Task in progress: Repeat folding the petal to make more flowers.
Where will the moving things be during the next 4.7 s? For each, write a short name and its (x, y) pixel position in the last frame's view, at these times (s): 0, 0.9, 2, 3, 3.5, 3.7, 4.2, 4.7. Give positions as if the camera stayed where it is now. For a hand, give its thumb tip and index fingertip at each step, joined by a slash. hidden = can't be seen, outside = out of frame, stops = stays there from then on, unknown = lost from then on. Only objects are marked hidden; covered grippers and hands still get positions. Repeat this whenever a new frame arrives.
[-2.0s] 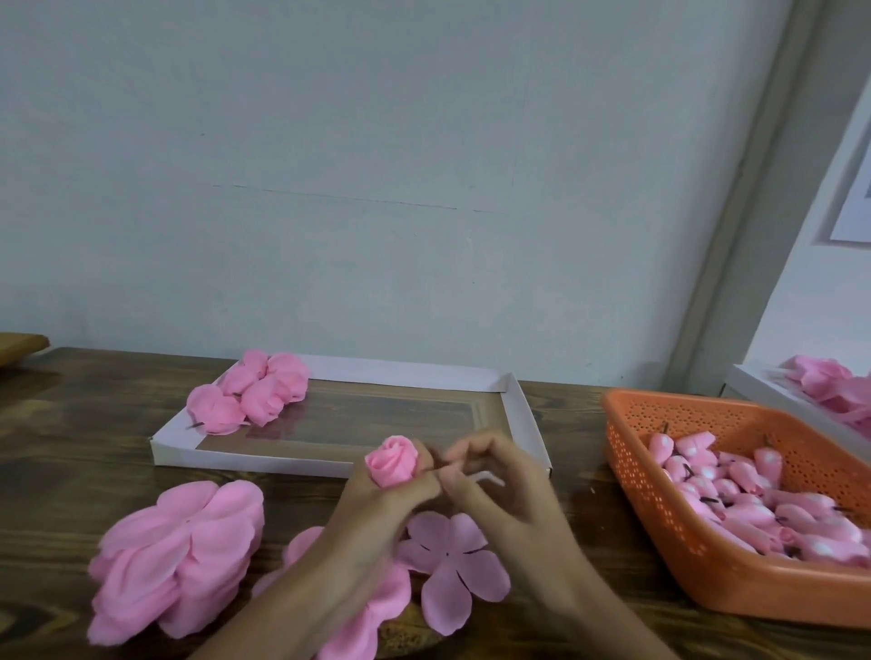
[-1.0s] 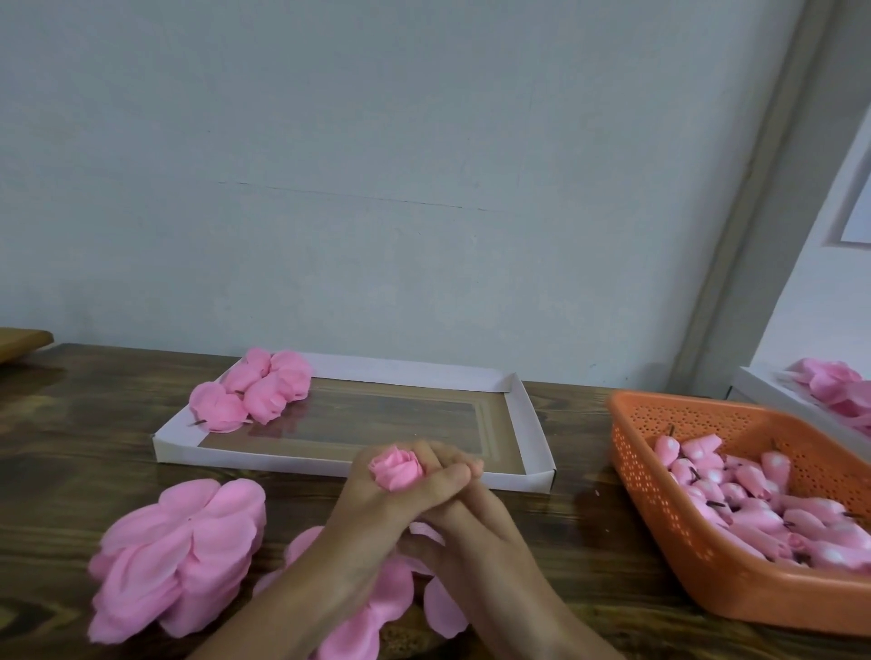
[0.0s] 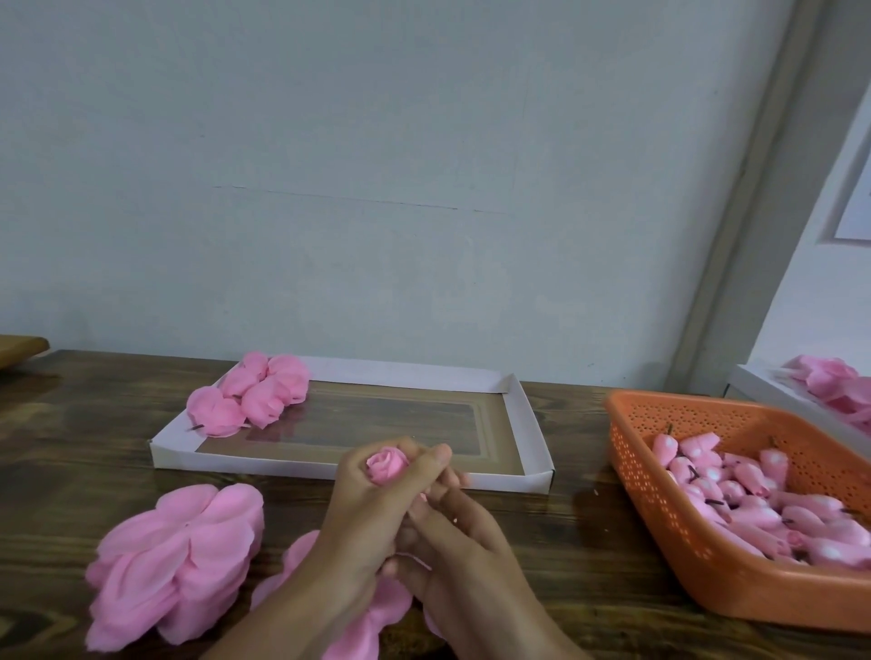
pink foam rose: (385, 465) (394, 479) (247, 423) (239, 435) stops
pale pink five-petal cutout: (431, 619) (431, 619) (431, 619) (431, 619) (431, 619) (431, 619) (468, 600) (476, 492)
pink foam bud with stem: hidden hidden hidden hidden (710, 415) (716, 415) (728, 388) (686, 325)
left hand: (455, 455)/(434, 491) (412, 463)/(466, 471) (261, 423)/(277, 402) (384, 539)/(383, 535) (454, 523)/(453, 461) (445, 530)/(462, 466) (458, 568)/(473, 532) (455, 449)/(447, 452)
right hand: (391, 494)/(380, 485) (406, 513)/(393, 474) (582, 364)/(580, 364) (708, 449)/(709, 460) (715, 390)/(710, 398) (805, 45)/(790, 67) (712, 381)/(706, 397) (642, 306)/(641, 317)

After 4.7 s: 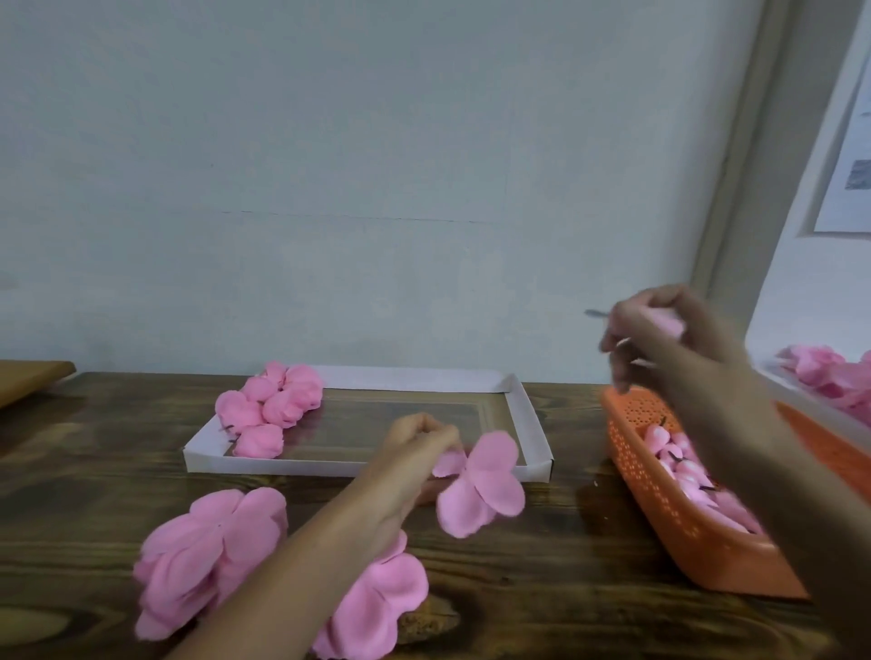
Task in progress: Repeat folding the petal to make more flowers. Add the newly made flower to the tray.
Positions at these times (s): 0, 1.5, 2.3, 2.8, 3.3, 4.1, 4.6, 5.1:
pale pink five-petal cutout: (478, 480) (469, 482) (466, 489) (488, 504) (468, 486) (473, 501) (458, 491) (463, 510)
pink foam bud with stem: (659, 324) (502, 448) (488, 461) (489, 464) (462, 450) (477, 458) (471, 470) (482, 470)
left hand: (460, 447)/(453, 450) (465, 474)/(450, 462) (470, 480)/(457, 436) (490, 483)/(494, 465) (475, 473)/(468, 439) (481, 481)/(461, 426) (453, 456)/(452, 448) (469, 462)/(474, 450)
right hand: (619, 309)/(620, 318) (482, 452)/(475, 454) (471, 474)/(461, 452) (471, 489)/(489, 444) (475, 473)/(494, 431) (474, 475)/(475, 446) (471, 488)/(464, 460) (465, 492)/(480, 454)

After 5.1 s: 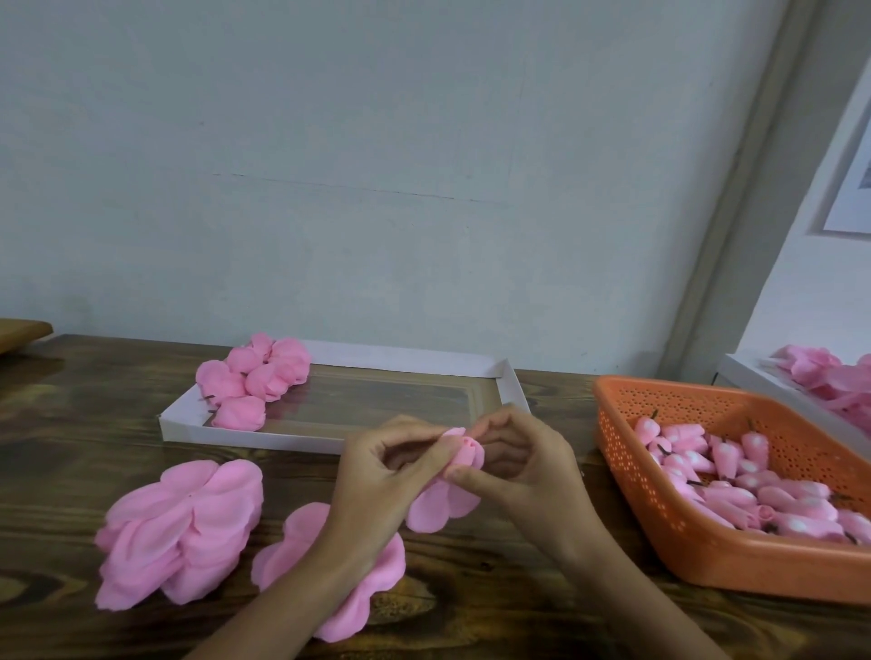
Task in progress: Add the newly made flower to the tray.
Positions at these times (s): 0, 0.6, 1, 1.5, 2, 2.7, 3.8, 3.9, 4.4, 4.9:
pale pink five-petal cutout: (444, 493) (454, 476) (456, 471) (455, 488) (452, 489) (469, 461) (460, 463) (456, 467) (463, 477) (451, 451)
pink foam bud with stem: (467, 453) (479, 433) (490, 443) (467, 455) (455, 445) (490, 421) (473, 436) (473, 437) (470, 435) (437, 410)
left hand: (453, 444)/(459, 432) (446, 446)/(451, 412) (444, 443)/(436, 426) (453, 443)/(459, 443) (456, 445)/(461, 428) (463, 454)/(457, 428) (433, 442)/(453, 420) (449, 440)/(453, 421) (457, 460)/(455, 443) (438, 423)/(426, 396)
right hand: (447, 474)/(466, 436) (464, 449)/(470, 428) (474, 455)/(480, 434) (444, 474)/(463, 456) (436, 480)/(450, 445) (481, 443)/(475, 421) (456, 458)/(465, 427) (456, 458)/(471, 432) (463, 465)/(480, 443) (472, 414)/(472, 431)

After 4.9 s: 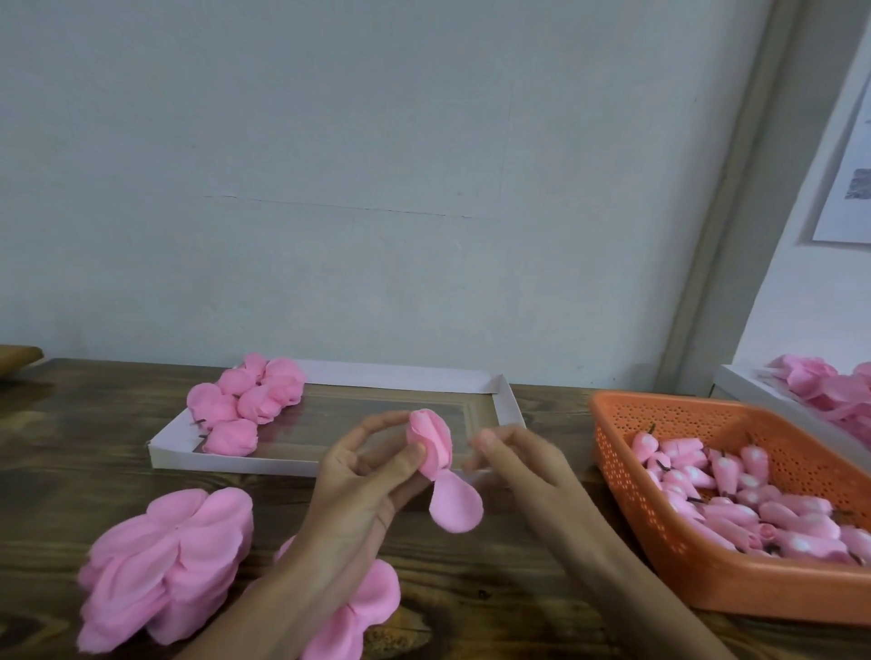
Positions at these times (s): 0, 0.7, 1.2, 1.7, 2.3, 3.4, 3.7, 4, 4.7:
pale pink five-petal cutout: (444, 476) (443, 451) (439, 448) (447, 459) (435, 458) (416, 491) (421, 489) (430, 491) (420, 468)
pink foam bud with stem: (429, 434) (435, 434) (431, 433) (439, 444) (433, 442) (418, 464) (427, 469) (431, 467) (410, 448)
left hand: (430, 449)/(419, 419) (441, 455)/(429, 424) (439, 457)/(433, 417) (453, 467)/(449, 418) (443, 457)/(449, 424) (432, 510)/(445, 462) (467, 495)/(454, 486) (468, 499)/(464, 485) (422, 474)/(430, 462)
right hand: (465, 438)/(466, 453) (445, 472)/(453, 473) (453, 469)/(457, 469) (466, 456)/(456, 452) (448, 461)/(436, 439) (411, 526)/(410, 494) (423, 494)/(423, 487) (430, 490)/(435, 486) (438, 486)/(455, 460)

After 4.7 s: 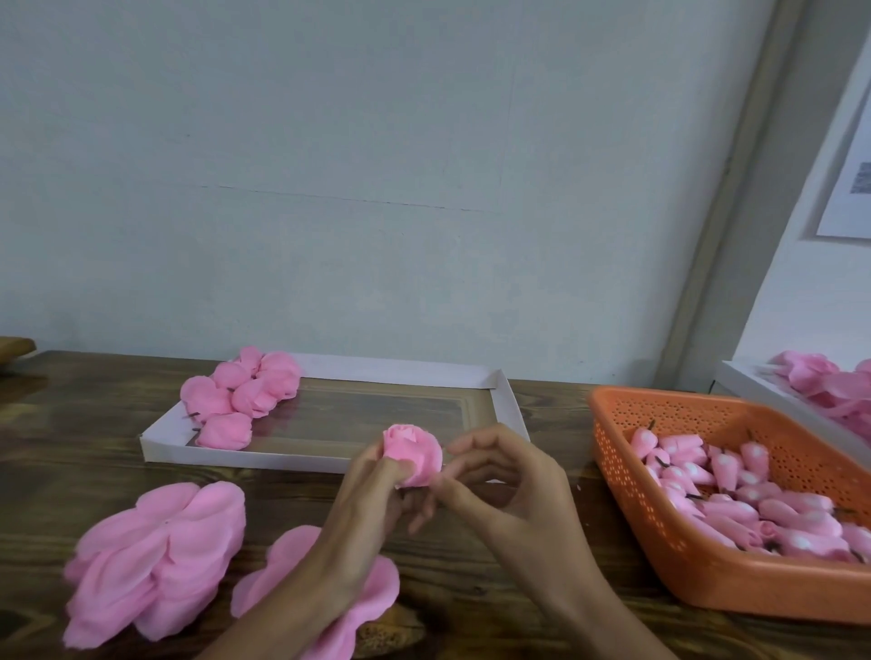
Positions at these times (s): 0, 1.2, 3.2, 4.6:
pale pink five-petal cutout: (415, 463) (413, 496) (372, 481) (318, 454)
pink foam bud with stem: (406, 442) (414, 481) (373, 473) (320, 444)
pink five-petal cutout: (293, 572) (293, 572) (293, 572) (327, 597)
left hand: (418, 468)/(426, 457) (466, 491)/(460, 484) (400, 484)/(410, 473) (353, 412)/(347, 481)
right hand: (433, 481)/(451, 454) (435, 488)/(419, 464) (409, 517)/(382, 465) (348, 603)/(341, 596)

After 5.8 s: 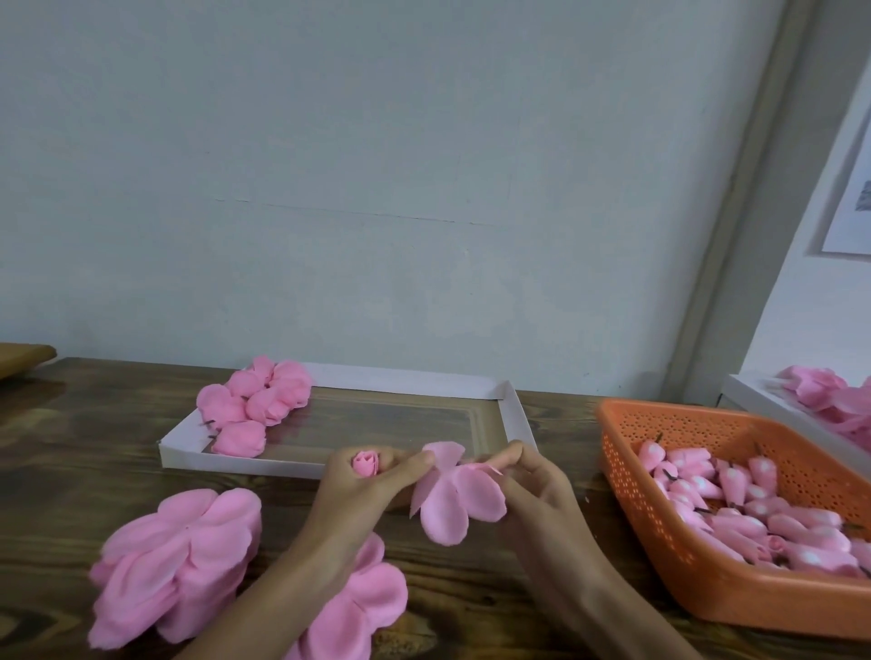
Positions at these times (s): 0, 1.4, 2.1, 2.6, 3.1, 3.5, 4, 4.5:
pale pink five-petal cutout: (365, 469) (405, 493) (404, 487) (445, 472) (472, 462) (494, 462) (491, 465) (487, 464)
pink foam bud with stem: (365, 463) (382, 468) (397, 478) (445, 457) (476, 447) (505, 450) (502, 452) (494, 452)
pink five-petal cutout: (455, 490) (449, 518) (445, 534) (478, 529) (465, 512) (449, 507) (448, 497) (448, 508)
left hand: (431, 458)/(412, 485) (417, 429)/(450, 429) (441, 443)/(450, 476) (473, 482)/(464, 461) (446, 458)/(455, 433) (445, 445)/(465, 473) (429, 457)/(433, 453) (449, 481)/(447, 467)
right hand: (469, 470)/(475, 480) (440, 496)/(426, 493) (416, 524)/(409, 484) (447, 497)/(445, 459) (458, 485)/(467, 451) (482, 488)/(478, 457) (483, 485)/(481, 456) (481, 479)/(477, 447)

